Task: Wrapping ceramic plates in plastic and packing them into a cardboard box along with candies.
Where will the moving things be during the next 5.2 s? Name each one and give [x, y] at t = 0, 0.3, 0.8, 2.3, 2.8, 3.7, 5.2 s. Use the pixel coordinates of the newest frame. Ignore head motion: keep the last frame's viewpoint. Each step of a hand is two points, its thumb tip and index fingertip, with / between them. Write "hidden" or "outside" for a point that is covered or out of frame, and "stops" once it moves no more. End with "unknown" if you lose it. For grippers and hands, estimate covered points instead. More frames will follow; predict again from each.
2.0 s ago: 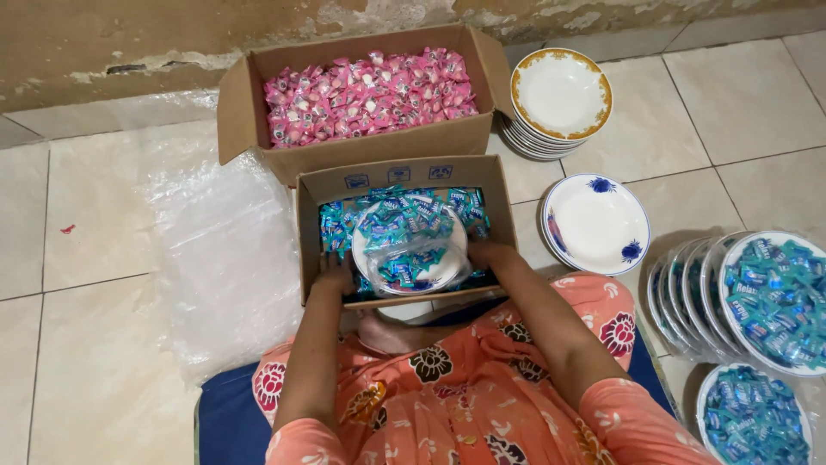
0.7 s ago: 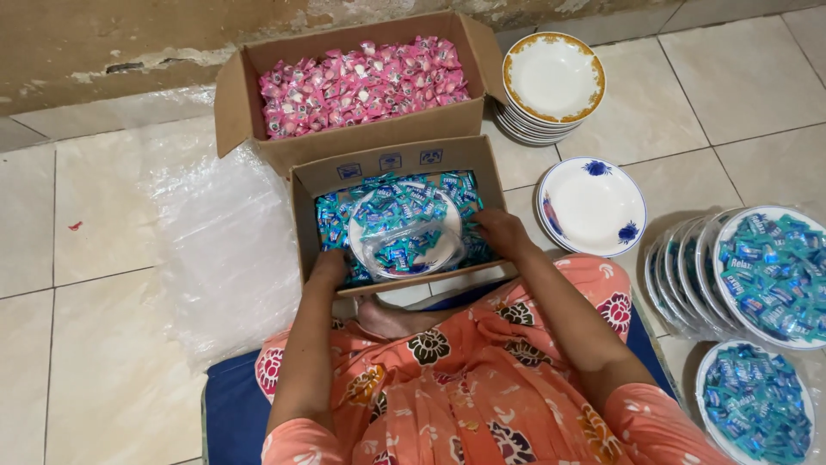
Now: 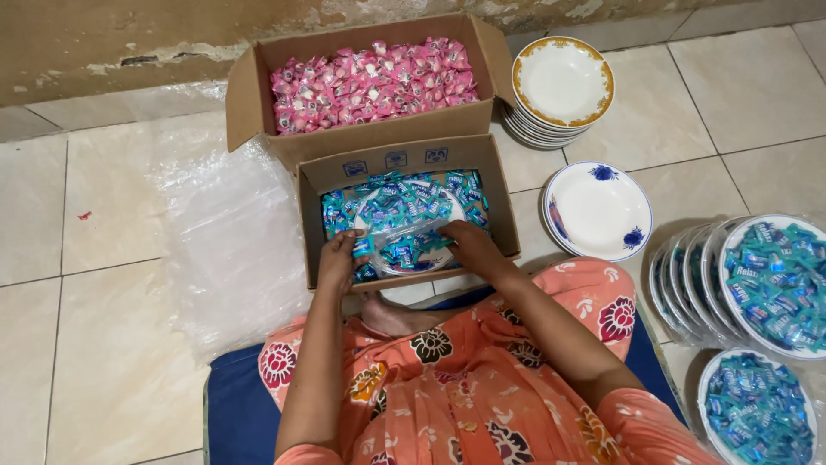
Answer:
left hand: [350, 232]/[361, 230] [409, 250]/[412, 236] [354, 266]/[351, 247] [350, 261]/[356, 254] [401, 259]/[413, 241] [356, 287]/[355, 282] [367, 242]/[365, 236]
right hand: [450, 245]/[437, 233] [455, 231]/[448, 224] [476, 256]/[475, 253] [475, 219]/[478, 218] [431, 249]/[420, 238] [475, 260]/[477, 256] [475, 238]/[472, 233]

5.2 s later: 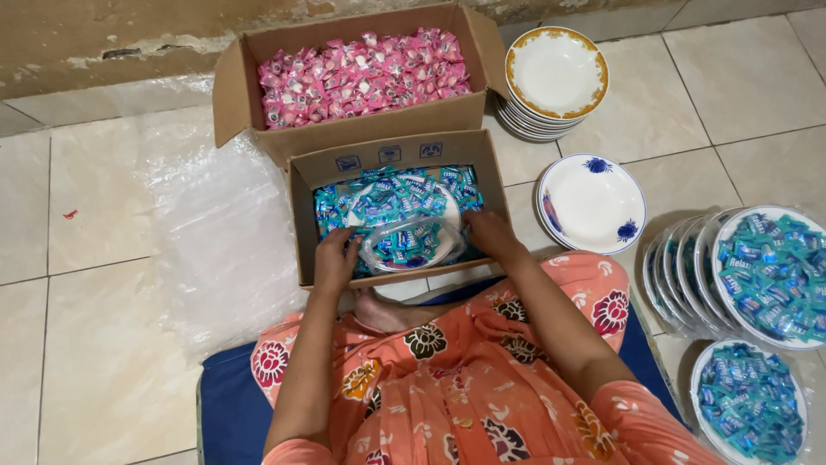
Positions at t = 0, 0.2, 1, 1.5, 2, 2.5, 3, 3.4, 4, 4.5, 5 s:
left hand: [358, 237]/[356, 231] [387, 246]/[387, 236] [380, 245]/[386, 241] [386, 250]/[391, 232] [395, 254]/[398, 237] [392, 253]/[398, 237] [391, 255]/[398, 238] [353, 245]/[345, 222] [354, 268]/[357, 265] [338, 252]/[341, 256] [338, 253]/[342, 244]
right hand: [467, 231]/[465, 226] [463, 237]/[463, 242] [473, 254]/[470, 251] [442, 245]/[430, 238] [390, 259]/[396, 252] [423, 255]/[426, 251] [411, 257]/[406, 249] [472, 208]/[470, 195] [480, 258]/[481, 253] [471, 260]/[476, 252] [465, 257]/[472, 253]

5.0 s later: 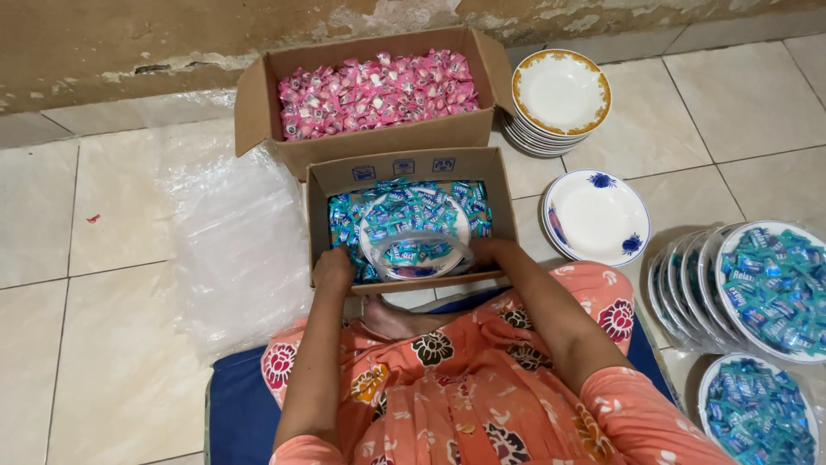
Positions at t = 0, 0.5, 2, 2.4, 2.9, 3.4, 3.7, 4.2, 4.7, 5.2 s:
left hand: [343, 262]/[347, 254] [353, 250]/[345, 244] [361, 293]/[358, 299] [351, 289]/[351, 277] [345, 262]/[347, 262] [402, 262]/[410, 249] [397, 260]/[401, 252] [434, 269]/[424, 267] [361, 290]/[359, 282] [361, 291]/[355, 275]
right hand: [468, 269]/[476, 265] [485, 271]/[482, 268] [477, 270]/[481, 269] [480, 274]/[485, 267] [481, 237]/[472, 228] [430, 265]/[418, 257] [441, 241]/[428, 232] [472, 235]/[467, 234] [469, 269]/[469, 265] [473, 265]/[471, 256]

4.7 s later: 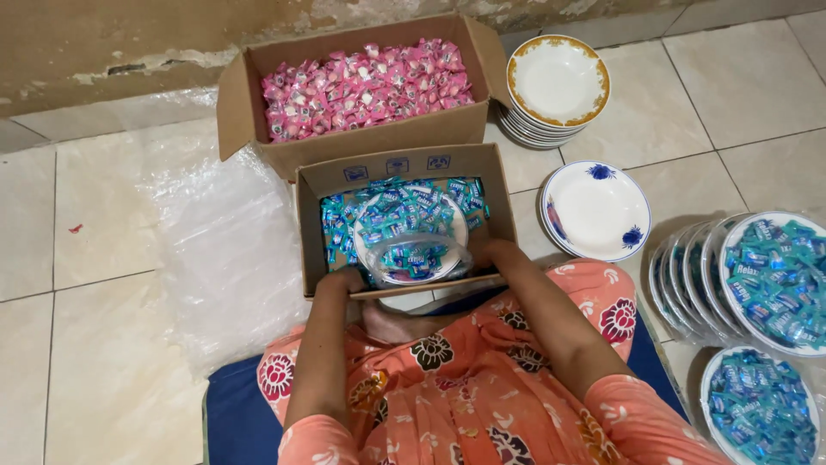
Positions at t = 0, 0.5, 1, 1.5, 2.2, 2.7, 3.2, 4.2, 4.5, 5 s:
left hand: [362, 292]/[360, 283] [362, 293]/[356, 277] [361, 291]/[356, 278] [353, 274]/[353, 275] [400, 262]/[415, 253] [360, 237]/[362, 236] [378, 294]/[376, 287] [371, 289]/[364, 284] [371, 289]/[365, 285] [354, 268]/[357, 255]
right hand: [470, 268]/[470, 264] [474, 263]/[472, 254] [485, 247]/[475, 238] [461, 245]/[452, 231] [467, 221]/[457, 213] [465, 247]/[463, 238] [468, 253]/[468, 242] [470, 237]/[473, 248] [474, 245]/[476, 252] [447, 248]/[441, 244]

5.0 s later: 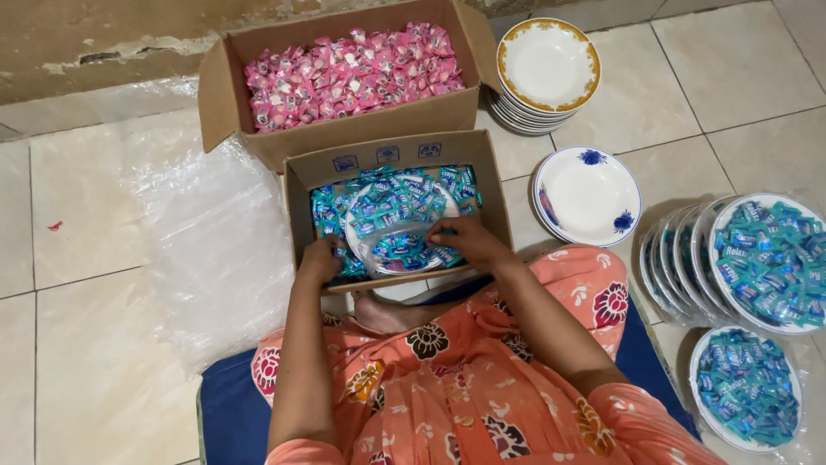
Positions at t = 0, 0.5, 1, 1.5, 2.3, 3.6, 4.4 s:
left hand: [340, 261]/[343, 248] [395, 270]/[396, 241] [380, 258]/[375, 244] [352, 266]/[345, 259] [355, 261]/[348, 251] [363, 267]/[362, 254] [359, 290]/[352, 283]
right hand: [433, 239]/[426, 234] [421, 250]/[406, 239] [458, 226]/[450, 217] [462, 259]/[461, 257] [482, 228]/[489, 225] [450, 247]/[451, 236] [466, 254]/[466, 243]

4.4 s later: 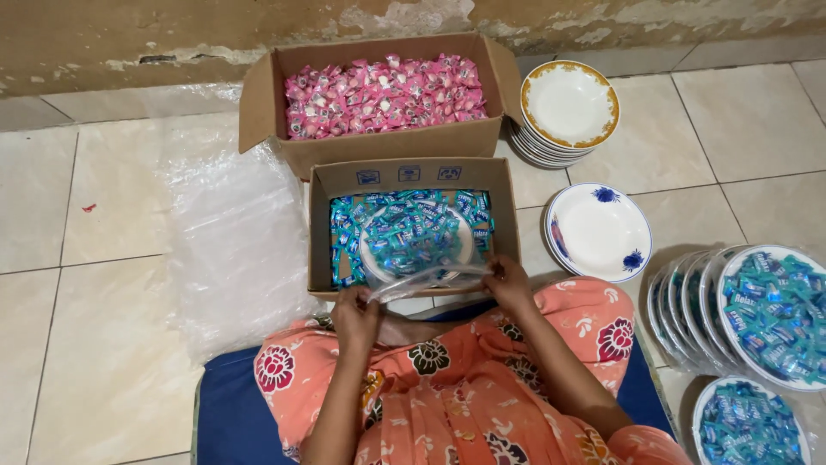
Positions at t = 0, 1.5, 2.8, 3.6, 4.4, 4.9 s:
white plate with blue candies: [416, 243] [416, 243] [416, 243] [418, 252] [431, 242] [406, 210]
clear plastic bag: [419, 256] [423, 274] [426, 274] [432, 282] [446, 294] [412, 268]
left hand: [376, 305]/[370, 297] [373, 340]/[372, 337] [377, 353]/[373, 351] [382, 365]/[377, 363] [387, 280]/[385, 266] [358, 261]/[353, 241]
right hand: [484, 280]/[484, 269] [509, 313]/[505, 302] [516, 270]/[513, 262] [470, 248]/[464, 241] [497, 251]/[490, 232] [483, 270]/[481, 262]

